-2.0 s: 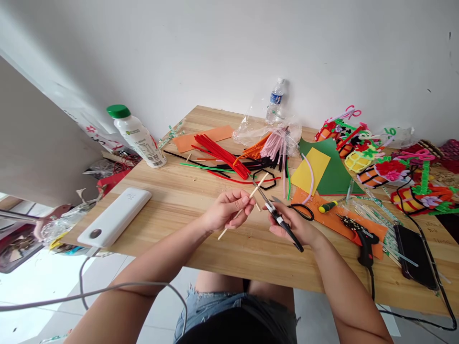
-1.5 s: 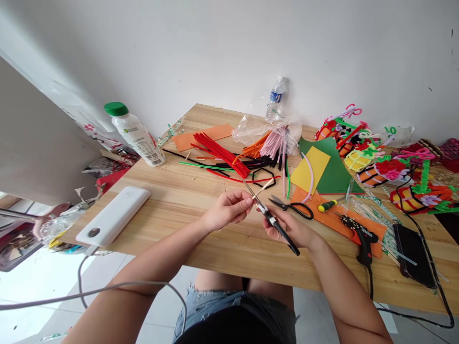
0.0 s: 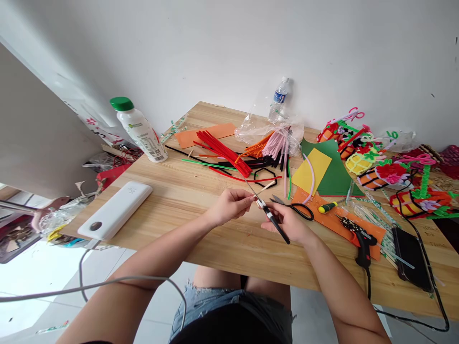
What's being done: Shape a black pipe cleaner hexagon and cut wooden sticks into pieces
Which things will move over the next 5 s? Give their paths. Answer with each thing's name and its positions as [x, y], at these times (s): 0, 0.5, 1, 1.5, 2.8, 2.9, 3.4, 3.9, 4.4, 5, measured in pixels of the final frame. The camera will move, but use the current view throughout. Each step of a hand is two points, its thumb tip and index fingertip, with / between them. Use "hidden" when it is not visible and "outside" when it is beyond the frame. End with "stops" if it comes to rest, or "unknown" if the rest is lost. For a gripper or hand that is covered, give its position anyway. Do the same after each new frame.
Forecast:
large black-and-white scissors: [268, 212] [267, 212] [267, 212] [266, 214] [273, 202] [274, 202] [280, 205] [302, 195] [273, 210] [271, 212]
thin wooden stick: [252, 197] [252, 197] [253, 197] [252, 198] [248, 204] [248, 206] [260, 207] [252, 188] [254, 195] [253, 198]
left hand: [260, 198]/[258, 204] [257, 198]/[258, 204] [255, 199]/[257, 206] [257, 200]/[255, 205] [255, 202]/[255, 200] [251, 194]/[252, 195] [255, 202]/[254, 202] [254, 191]/[253, 197] [256, 196]/[259, 200] [258, 196]/[258, 206]
right hand: [260, 227]/[257, 206] [259, 222]/[258, 214] [260, 224]/[258, 216] [264, 222]/[258, 219] [268, 215]/[263, 204] [264, 217]/[263, 202] [271, 224]/[269, 205] [296, 204]/[289, 193] [270, 220]/[262, 212] [265, 222]/[261, 213]

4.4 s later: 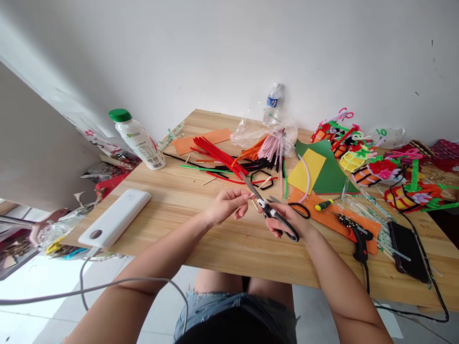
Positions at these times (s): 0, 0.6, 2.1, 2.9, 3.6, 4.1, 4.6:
large black-and-white scissors: [268, 209] [266, 211] [261, 211] [261, 210] [291, 187] [303, 167] hidden
thin wooden stick: [250, 196] [249, 199] [247, 198] [245, 198] [244, 187] [244, 184] [252, 193]
left hand: [251, 196]/[254, 200] [252, 196]/[254, 206] [247, 199]/[248, 207] [246, 198]/[249, 206] [246, 189]/[249, 192] [246, 188]/[247, 191] [251, 199]/[254, 203]
right hand: [266, 219]/[259, 212] [261, 221]/[257, 213] [261, 216]/[255, 219] [258, 227]/[252, 222] [287, 198]/[296, 187] [300, 173]/[311, 169] [294, 169]/[289, 163]

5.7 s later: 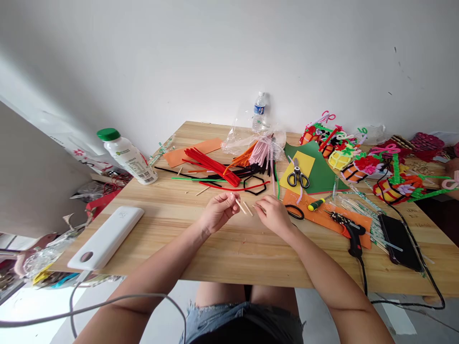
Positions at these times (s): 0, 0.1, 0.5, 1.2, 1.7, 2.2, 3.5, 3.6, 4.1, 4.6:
black loop-handled scissors: [290, 211] [290, 211] [290, 211] [279, 216] [285, 205] [254, 216] [257, 223] stops
thin wooden stick: [240, 204] [243, 203] [244, 213] [241, 200] [242, 203] [239, 204] [239, 211] stops
left hand: [237, 197]/[238, 198] [237, 198]/[237, 199] [248, 216]/[247, 215] [243, 202]/[243, 202] [244, 206]/[243, 207] [243, 207]/[241, 208] [245, 215]/[243, 215] [246, 215]/[243, 215] [245, 214]/[244, 218] [243, 215]/[245, 219]
right hand: [255, 208]/[253, 208] [252, 210]/[249, 206] [253, 212]/[250, 215] [286, 218]/[281, 211] [277, 221]/[271, 195] [247, 232]/[249, 208] [255, 222]/[252, 217] [256, 221]/[253, 217] [259, 221]/[252, 211] [258, 222]/[252, 211]

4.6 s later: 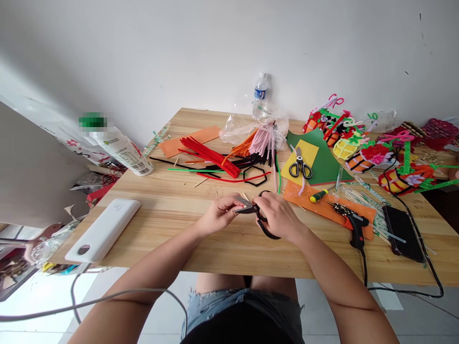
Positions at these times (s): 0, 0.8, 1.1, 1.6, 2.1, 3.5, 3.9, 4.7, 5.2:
black loop-handled scissors: [259, 214] [261, 215] [262, 216] [261, 215] [266, 218] [273, 207] [269, 204] [249, 202] [254, 203]
left hand: [243, 208]/[245, 212] [245, 209]/[246, 214] [245, 210]/[245, 215] [245, 210]/[246, 215] [245, 209]/[240, 218] [241, 204]/[244, 202] [237, 194]/[235, 193] [241, 197]/[236, 197] [244, 196]/[240, 198]
right hand: [259, 214]/[252, 203] [262, 216]/[256, 211] [261, 216]/[255, 210] [260, 214]/[254, 207] [260, 214]/[255, 208] [260, 209]/[257, 206] [256, 205]/[256, 198] [250, 202]/[247, 193] [246, 204]/[248, 194]

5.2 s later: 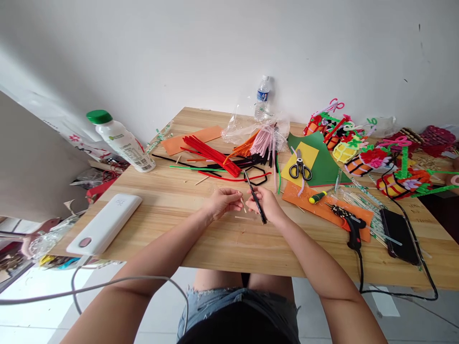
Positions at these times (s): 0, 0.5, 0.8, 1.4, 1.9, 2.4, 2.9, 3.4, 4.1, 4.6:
black loop-handled scissors: [255, 199] [288, 198] [291, 200] stops
thin wooden stick: [243, 203] [232, 211] [237, 198] [238, 199] [243, 204] [244, 204] [241, 201] [245, 205] stops
short wooden stick piece: [259, 194] [259, 194] [259, 194] [259, 194] [259, 194] [259, 194] [259, 194] [248, 204] stops
short wooden stick piece: [243, 218] [243, 218] [243, 218] [251, 202] [245, 208] [246, 208] [237, 204] stops
left hand: [244, 194]/[240, 196] [245, 201]/[240, 202] [241, 189]/[239, 191] [242, 189]/[243, 192] [247, 196]/[248, 198] [248, 198]/[249, 198] [245, 194]/[243, 195] [248, 197]/[249, 198] stops
right hand: [246, 203]/[248, 193] [288, 198]/[290, 191] [270, 209]/[272, 208] [249, 210]/[253, 212] [244, 205]/[245, 208] [244, 205]/[246, 208] [262, 199]/[263, 199] [247, 203]/[251, 207] stops

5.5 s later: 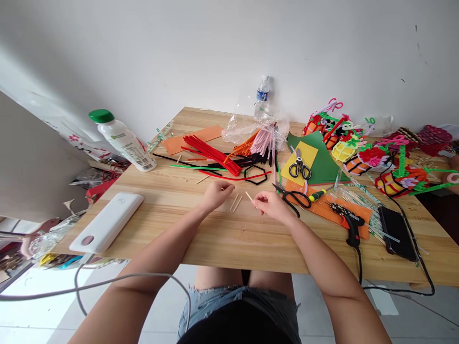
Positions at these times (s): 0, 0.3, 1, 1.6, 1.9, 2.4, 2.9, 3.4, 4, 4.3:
thin wooden stick: [234, 202] [234, 202] [234, 202] [234, 202] [240, 199] [247, 207] [252, 204] stops
short wooden stick piece: [249, 197] [247, 214] hidden hidden hidden [249, 200] [253, 202] stops
short wooden stick piece: [237, 204] [237, 204] [237, 204] [237, 204] [242, 201] [249, 208] [253, 204] stops
left hand: [237, 189]/[236, 194] [242, 210]/[239, 211] [185, 164]/[183, 169] [234, 203]/[228, 210] [241, 205]/[233, 209] [249, 206]/[243, 211] [258, 205]/[251, 209] [256, 209]/[252, 212] stops
right hand: [251, 203]/[254, 207] [245, 208]/[247, 210] [250, 209]/[249, 211] [249, 210]/[247, 213] [250, 210]/[247, 214] [248, 203]/[249, 204] stops

